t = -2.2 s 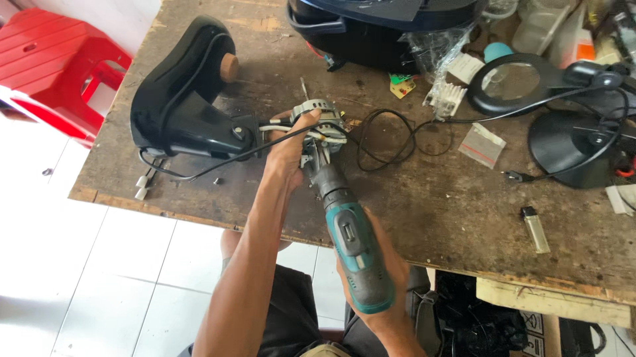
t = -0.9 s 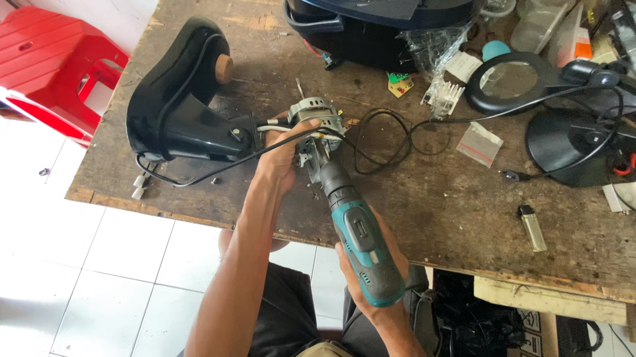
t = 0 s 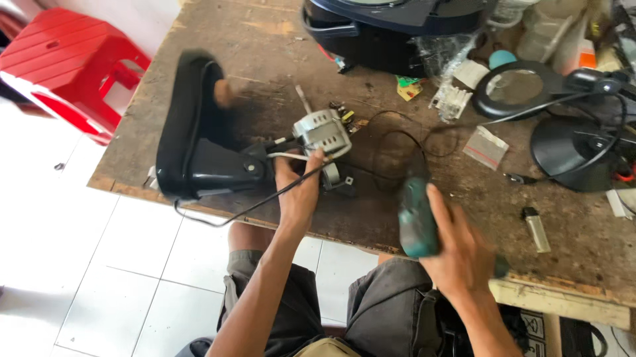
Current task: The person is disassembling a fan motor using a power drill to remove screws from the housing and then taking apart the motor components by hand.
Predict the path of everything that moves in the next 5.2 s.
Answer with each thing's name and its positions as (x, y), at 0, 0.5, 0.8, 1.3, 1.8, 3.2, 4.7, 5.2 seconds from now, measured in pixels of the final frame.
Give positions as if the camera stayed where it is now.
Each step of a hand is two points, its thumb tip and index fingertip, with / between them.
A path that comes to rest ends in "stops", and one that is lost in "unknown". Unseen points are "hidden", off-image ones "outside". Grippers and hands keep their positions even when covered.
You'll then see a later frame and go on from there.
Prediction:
teal cordless drill: (417, 216) (408, 188) (414, 186) stops
silver fan motor: (323, 137) (322, 134) (316, 134) (316, 127) (317, 124) (332, 125) (326, 129) (320, 132)
black plastic fan base: (197, 144) (197, 138) (196, 146) (209, 120) (212, 88) (212, 88) (212, 88) (204, 142)
black power cord with plug: (368, 171) (368, 171) (368, 171) (323, 130) (322, 121) (357, 133) (400, 113) (400, 113)
left hand: (318, 156)/(303, 157) (323, 162)/(318, 164) (314, 177)/(316, 171) (241, 197)/(218, 173) (235, 181)/(234, 184) (324, 124)/(327, 119) (310, 170)/(324, 151) (240, 190)/(246, 194)
right hand: (416, 234)/(435, 194) (434, 223)/(416, 165) (323, 179)/(325, 162) (327, 136)/(339, 141) (331, 123)/(341, 127) (348, 145)/(354, 134) (479, 145)/(484, 144) (476, 149)/(480, 148)

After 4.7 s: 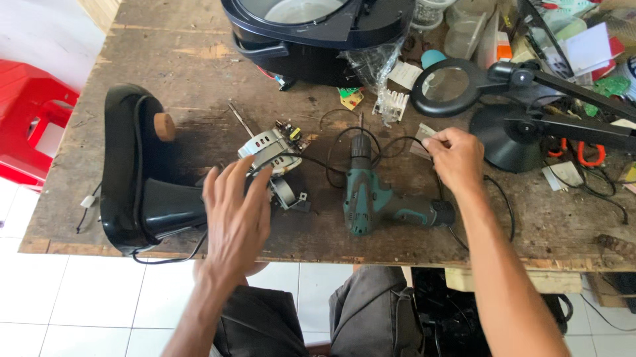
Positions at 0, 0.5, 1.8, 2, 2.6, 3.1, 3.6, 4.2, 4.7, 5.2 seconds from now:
silver fan motor: (270, 154) (267, 158) (269, 160) (266, 162) (280, 170) (282, 170) (279, 178) (274, 169) (278, 164) (276, 164)
black plastic fan base: (137, 178) (140, 186) (121, 160) (130, 149) (136, 135) (134, 134) (145, 125) (156, 118) (165, 113) (164, 109)
left hand: (262, 198)/(272, 177) (190, 232)/(199, 234) (185, 196)/(179, 193) (195, 196)/(180, 190) (207, 175)/(181, 171) (204, 174)/(179, 170) (192, 173)/(178, 162) (201, 174)/(196, 165) (207, 170)/(209, 165) (271, 202)/(216, 185)
right hand: (425, 142)/(430, 141) (425, 146)/(428, 144) (266, 195)/(274, 138) (256, 184)/(258, 139) (243, 166)/(244, 163) (249, 159)/(242, 162) (234, 175)/(211, 149) (250, 160)/(241, 149) (280, 244)/(300, 174) (307, 195)/(308, 181)

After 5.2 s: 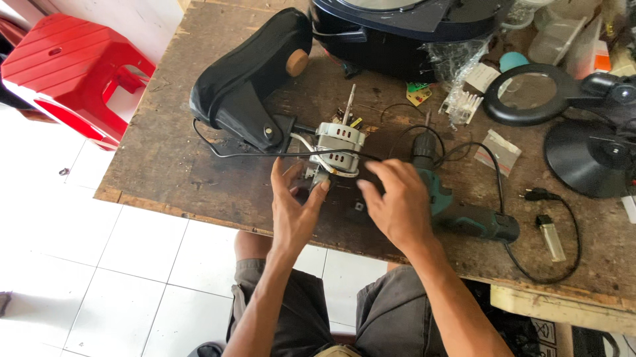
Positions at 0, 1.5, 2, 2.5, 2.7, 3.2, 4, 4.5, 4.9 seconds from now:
teal cordless drill: (439, 201) (439, 201) (439, 201) (439, 201) (439, 201) (439, 201) (420, 195) (463, 228) outside
black power cord with plug: (368, 156) (368, 156) (368, 156) (368, 156) (368, 156) (368, 156) (368, 156) (416, 140) (457, 112)
left hand: (329, 187)/(275, 163) (328, 181)/(313, 163) (323, 181)/(308, 156) (302, 150)/(305, 140) (305, 163)/(302, 146) (298, 165)/(298, 147) (328, 187)/(310, 165) (388, 170)/(393, 152) (389, 118)/(398, 97)
right hand: (363, 186)/(366, 172) (342, 175)/(350, 176) (312, 144)/(347, 114) (323, 144)/(351, 109) (344, 131)/(347, 120) (350, 173)/(360, 150) (393, 203)/(438, 168) (440, 256)/(458, 187) outside

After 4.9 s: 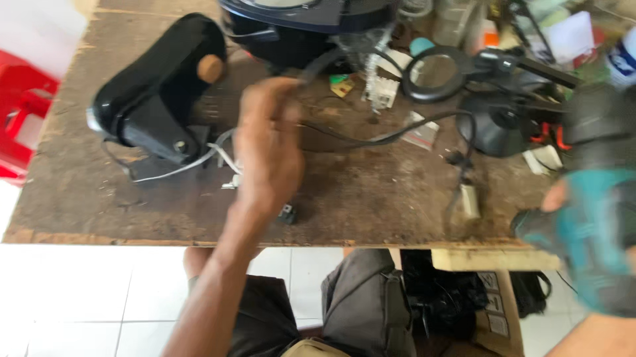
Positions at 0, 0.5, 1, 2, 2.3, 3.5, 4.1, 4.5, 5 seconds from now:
teal cordless drill: (591, 223) (484, 190) (425, 177) (424, 182) stops
silver fan motor: (257, 154) (257, 154) (257, 154) (271, 150) (277, 154) (277, 162) (279, 161) (279, 166) (283, 170)
black plastic fan base: (157, 91) (157, 91) (157, 91) (155, 95) (160, 96) (157, 105) (155, 104) (159, 104) (172, 107)
black power cord with plug: (303, 94) (93, 125) outside (38, 231) stops
left hand: (291, 110)/(296, 89) outside outside (166, 145)/(180, 163) (173, 127)/(184, 157) (188, 130)/(182, 148) (184, 141)/(182, 156) (197, 148)/(186, 156) (211, 158)/(190, 154)
right hand: (537, 239)/(552, 192) (473, 204)/(497, 159) (410, 188)/(440, 150) (220, 157)/(226, 164) (232, 158)/(234, 165) (290, 162)/(288, 161) (273, 193)/(271, 194) (244, 180)/(243, 169) (243, 174)/(243, 177)

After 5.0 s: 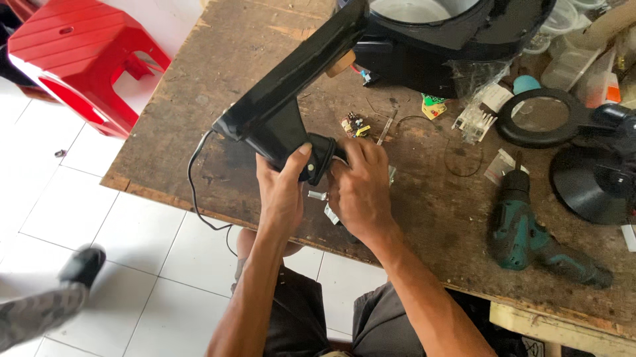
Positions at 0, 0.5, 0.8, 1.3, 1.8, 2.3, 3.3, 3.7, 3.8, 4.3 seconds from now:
silver fan motor: (366, 178) (364, 179) (360, 173) (361, 176) (357, 170) (356, 170) (378, 178) (385, 171) (388, 168) (393, 163)
black plastic fan base: (283, 94) (298, 90) (270, 91) (252, 88) (242, 93) (242, 94) (252, 108) (253, 105) (253, 104) (248, 110)
left hand: (313, 151)/(292, 142) (319, 165)/(293, 146) (298, 146)/(283, 147) (277, 139)/(262, 139) (271, 148)/(264, 153) (301, 158)/(295, 154) (311, 164)/(301, 167) (312, 165)/(307, 165) (315, 162)/(310, 163) (320, 161)/(305, 169)
right hand: (333, 173)/(331, 176) (335, 177)/(339, 180) (332, 161)/(336, 144) (326, 164)/(341, 154) (314, 155)/(321, 157) (313, 156)/(314, 160) (341, 168)/(335, 166) (348, 166)/(341, 163) (350, 167)/(343, 160) (353, 163)/(348, 162)

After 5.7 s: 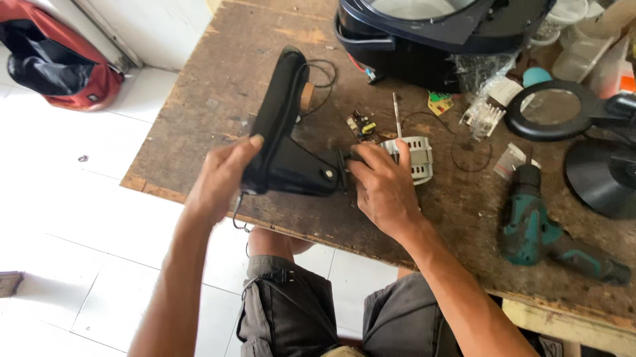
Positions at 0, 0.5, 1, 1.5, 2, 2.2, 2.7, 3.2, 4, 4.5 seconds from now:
silver fan motor: (407, 162) (409, 152) (424, 148) (426, 169) (422, 179) (422, 173) (408, 179) (407, 183) (399, 179) (388, 174)
black plastic fan base: (280, 139) (295, 135) (317, 167) (305, 160) (309, 147) (309, 147) (288, 138) (286, 134) (277, 145) (278, 121)
left hand: (260, 141)/(263, 137) (300, 207)/(283, 166) (330, 224)/(289, 175) (309, 206)/(283, 149) (330, 198)/(317, 142) (371, 255)/(362, 188) (324, 223)/(336, 171) (321, 222)/(335, 166) (339, 220)/(346, 174) (324, 208)/(341, 168)
right hand: (358, 180)/(348, 173) (378, 179)/(366, 173) (397, 186)/(388, 180) (435, 180)/(450, 160) (417, 181)/(432, 163) (410, 173)/(426, 162) (390, 190)/(428, 158) (377, 209)/(421, 160) (385, 181)/(409, 161) (417, 187)/(417, 171)

